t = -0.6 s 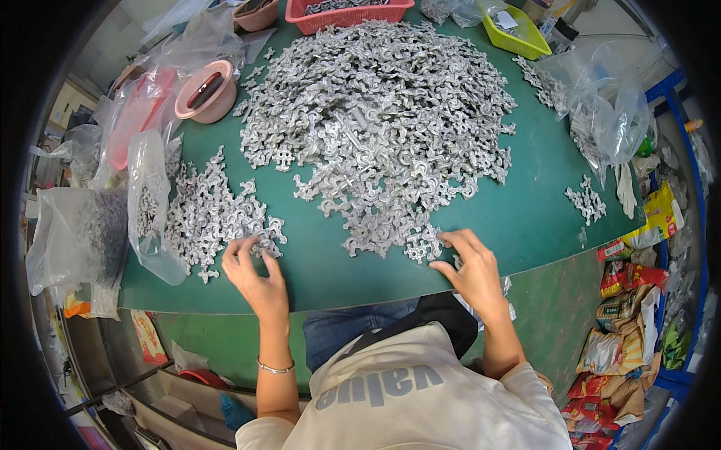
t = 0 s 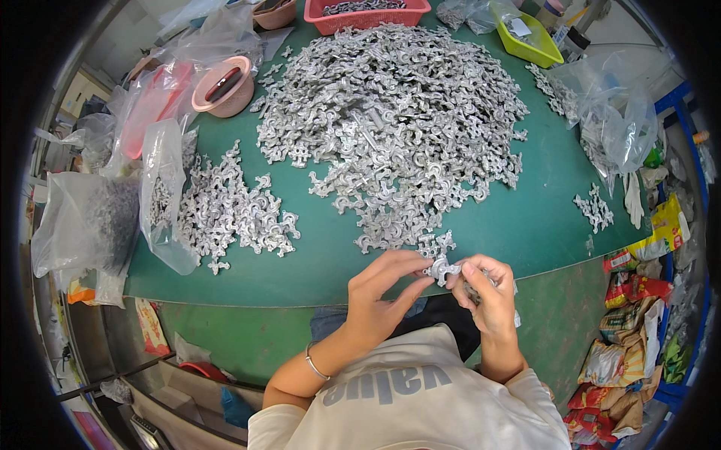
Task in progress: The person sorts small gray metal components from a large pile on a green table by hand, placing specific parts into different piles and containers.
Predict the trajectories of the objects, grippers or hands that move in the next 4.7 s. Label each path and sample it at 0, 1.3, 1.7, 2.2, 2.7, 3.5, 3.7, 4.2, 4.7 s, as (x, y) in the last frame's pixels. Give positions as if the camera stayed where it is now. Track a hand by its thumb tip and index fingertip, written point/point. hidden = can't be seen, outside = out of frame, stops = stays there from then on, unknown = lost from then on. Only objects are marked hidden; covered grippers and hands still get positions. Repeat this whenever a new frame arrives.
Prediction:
small gray metal component: (445, 242) (450, 248) (443, 262) (447, 274) (448, 275) hidden hidden hidden hidden
small gray metal component: hidden hidden hidden hidden hidden hidden hidden (453, 211) (446, 240)
handful of gray metal components: hidden (476, 251) (480, 262) (490, 270) (490, 270) (476, 224) (462, 226) (466, 226) (476, 259)
left hand: (427, 282)/(427, 259) (282, 250)/(272, 238) (425, 276)/(432, 258) (431, 287)/(437, 287) (430, 289)/(436, 290) (346, 253)/(348, 240) (357, 257)/(362, 245) (359, 257)/(363, 247) (410, 271)/(404, 236)
right hand: (467, 264)/(456, 272) (455, 253)/(462, 236) (453, 258)/(453, 246) (466, 262)/(461, 262) (467, 259)/(462, 261) (461, 211)/(467, 201) (448, 212)/(453, 202) (451, 216)/(456, 207) (460, 237)/(454, 239)

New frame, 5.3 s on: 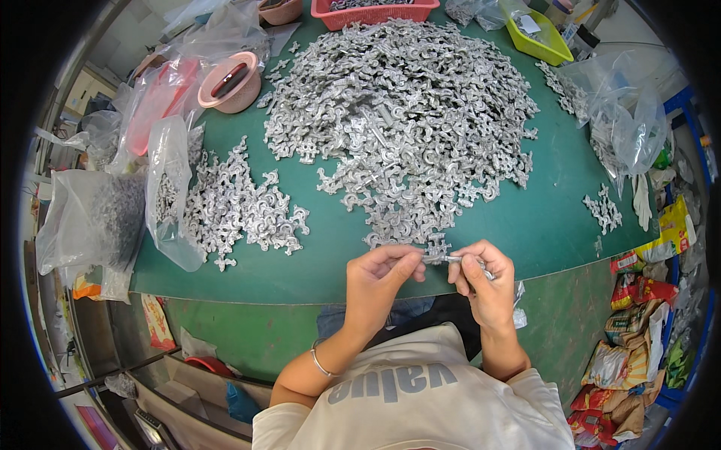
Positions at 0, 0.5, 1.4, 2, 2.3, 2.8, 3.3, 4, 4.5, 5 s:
small gray metal component: (438, 259) (441, 263) (282, 237) hidden hidden hidden hidden hidden hidden hidden
small gray metal component: hidden hidden (455, 206) (446, 212) (426, 255) (427, 268) (429, 271) (454, 284) (464, 315) (481, 315)
handful of gray metal components: (484, 269) (480, 281) (465, 212) (476, 229) (471, 268) (474, 274) (478, 277) (501, 304) (512, 343) (490, 328)
left hand: (414, 256)/(418, 252) (418, 253)/(425, 261) (278, 235)/(269, 223) (351, 250)/(349, 234) (408, 271)/(410, 247) (406, 263)/(413, 270) (407, 263)/(415, 270) (434, 270)/(440, 273) (447, 315)/(456, 299) (466, 337)/(468, 317)
right hand: (465, 255)/(454, 257) (471, 256)/(465, 269) (452, 209)/(455, 197) (454, 220)/(455, 209) (436, 263)/(437, 244) (448, 262)/(446, 268) (450, 268)/(448, 270) (462, 298)/(477, 290) (472, 325)/(486, 320) (498, 294)/(487, 287)

